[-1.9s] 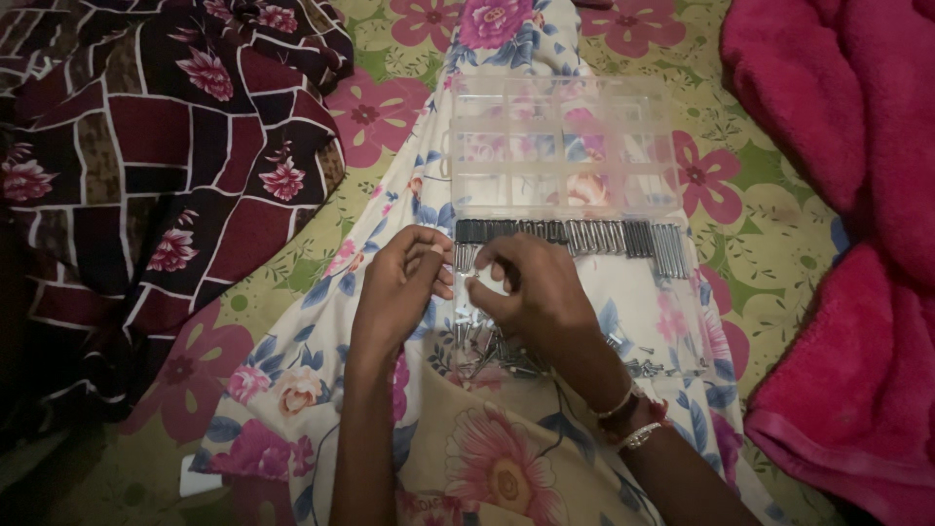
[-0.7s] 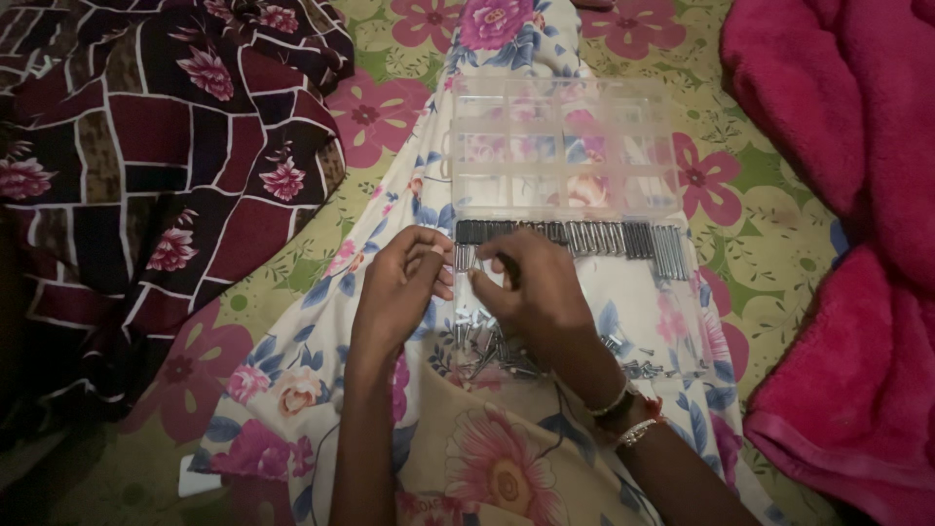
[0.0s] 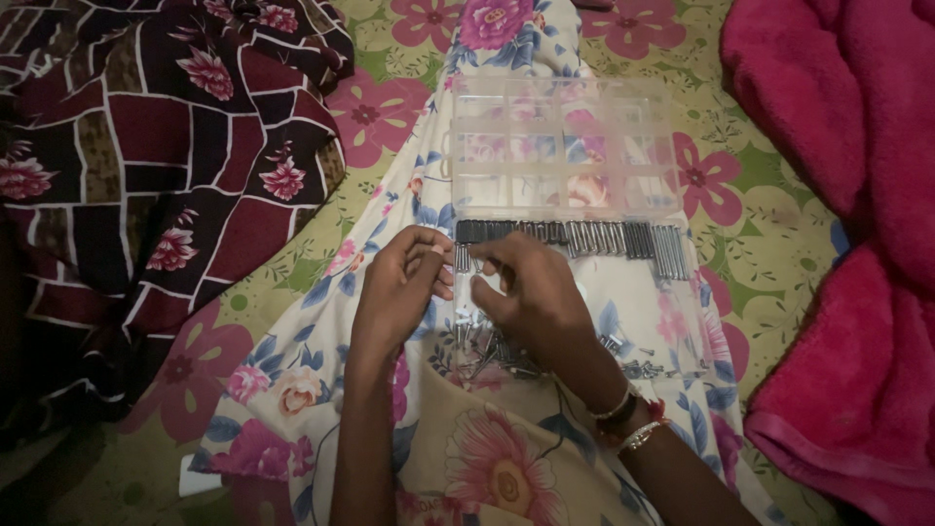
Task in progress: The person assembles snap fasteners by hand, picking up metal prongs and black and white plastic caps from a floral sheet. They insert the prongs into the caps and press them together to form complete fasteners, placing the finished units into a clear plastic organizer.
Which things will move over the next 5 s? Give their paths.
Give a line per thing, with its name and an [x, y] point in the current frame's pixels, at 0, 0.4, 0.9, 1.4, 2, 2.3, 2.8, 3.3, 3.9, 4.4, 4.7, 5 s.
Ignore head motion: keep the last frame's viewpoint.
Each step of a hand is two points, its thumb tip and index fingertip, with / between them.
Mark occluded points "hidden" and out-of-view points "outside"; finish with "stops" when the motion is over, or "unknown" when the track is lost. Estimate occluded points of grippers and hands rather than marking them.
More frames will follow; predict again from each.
left hand: [440, 254]/[449, 249] [440, 252]/[449, 249] [441, 254]/[449, 248] [441, 254]/[450, 248] [440, 254]/[448, 248] [440, 253]/[450, 248] [441, 256]/[449, 249] [441, 254]/[449, 248] [439, 255]/[449, 251] [438, 255]/[446, 250] [438, 245]/[444, 237] [442, 243]/[434, 218]
right hand: [475, 283]/[473, 249] [488, 275]/[486, 255] [483, 277]/[486, 260] [486, 274]/[486, 264] [477, 282]/[485, 261] [473, 284]/[485, 261] [473, 278]/[487, 258] [471, 278]/[488, 260] [500, 268]/[499, 256] [602, 261]/[598, 249] [657, 309]/[648, 292] [666, 336]/[658, 327]

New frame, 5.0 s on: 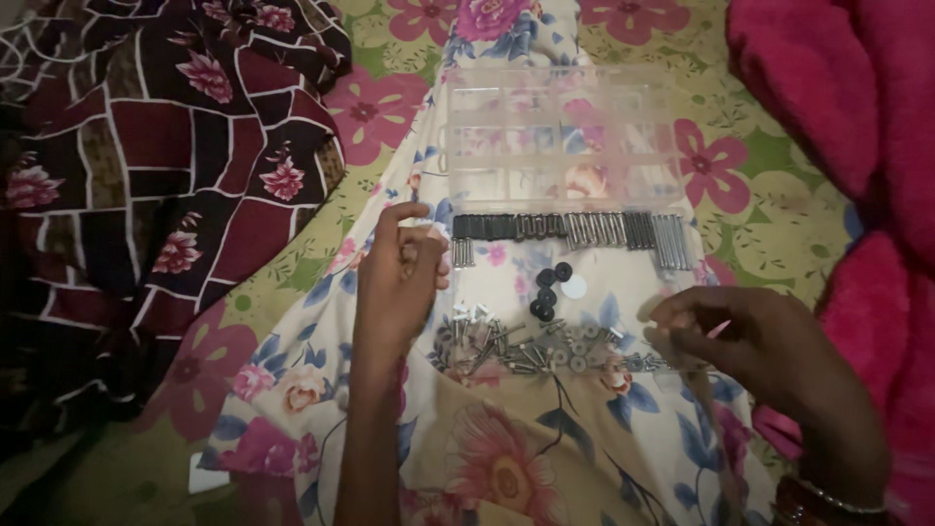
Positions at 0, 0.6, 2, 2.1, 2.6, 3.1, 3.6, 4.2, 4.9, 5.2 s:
small silver screw: hidden [598, 329] [489, 257] [488, 256] [494, 266] [473, 256] stops
right hand: [665, 326]/[658, 318] [606, 346]/[593, 326] [497, 270]/[485, 256] [498, 269]/[487, 249] [495, 281]/[501, 253] [491, 264]/[486, 245] stops

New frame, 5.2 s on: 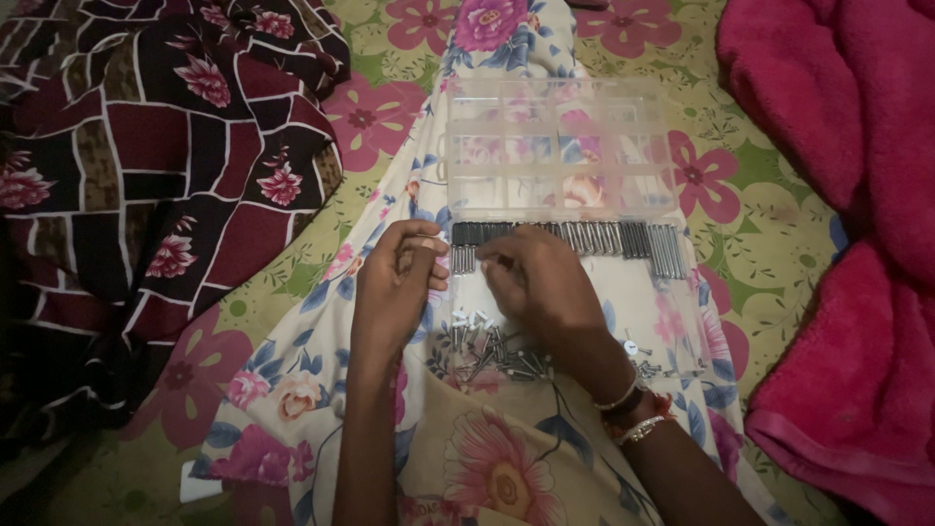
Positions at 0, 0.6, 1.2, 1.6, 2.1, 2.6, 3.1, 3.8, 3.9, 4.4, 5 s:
left hand: [430, 248]/[437, 229] [431, 247]/[438, 231] [431, 249]/[439, 233] [432, 249]/[441, 233] [432, 250]/[441, 234] [450, 261]/[446, 235] stops

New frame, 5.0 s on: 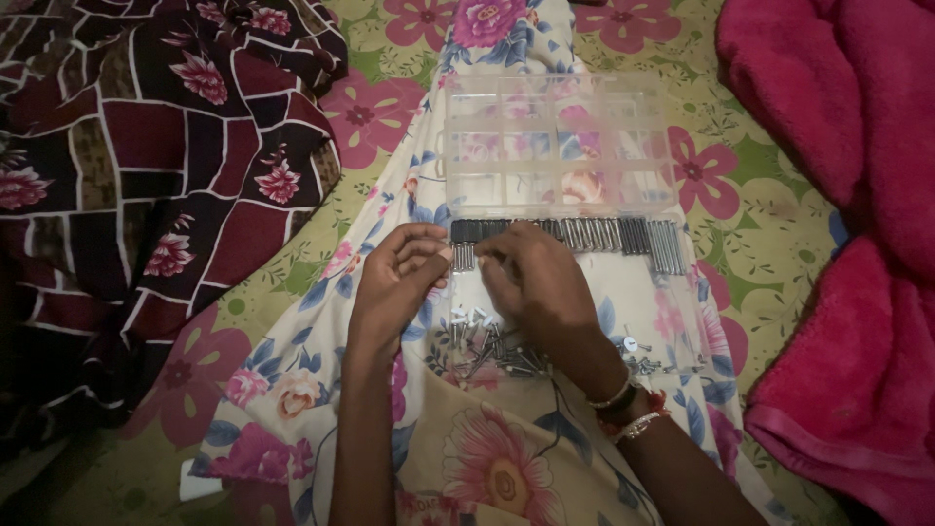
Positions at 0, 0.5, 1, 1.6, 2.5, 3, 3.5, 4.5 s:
left hand: [447, 257]/[445, 234] [434, 245]/[442, 233] stops

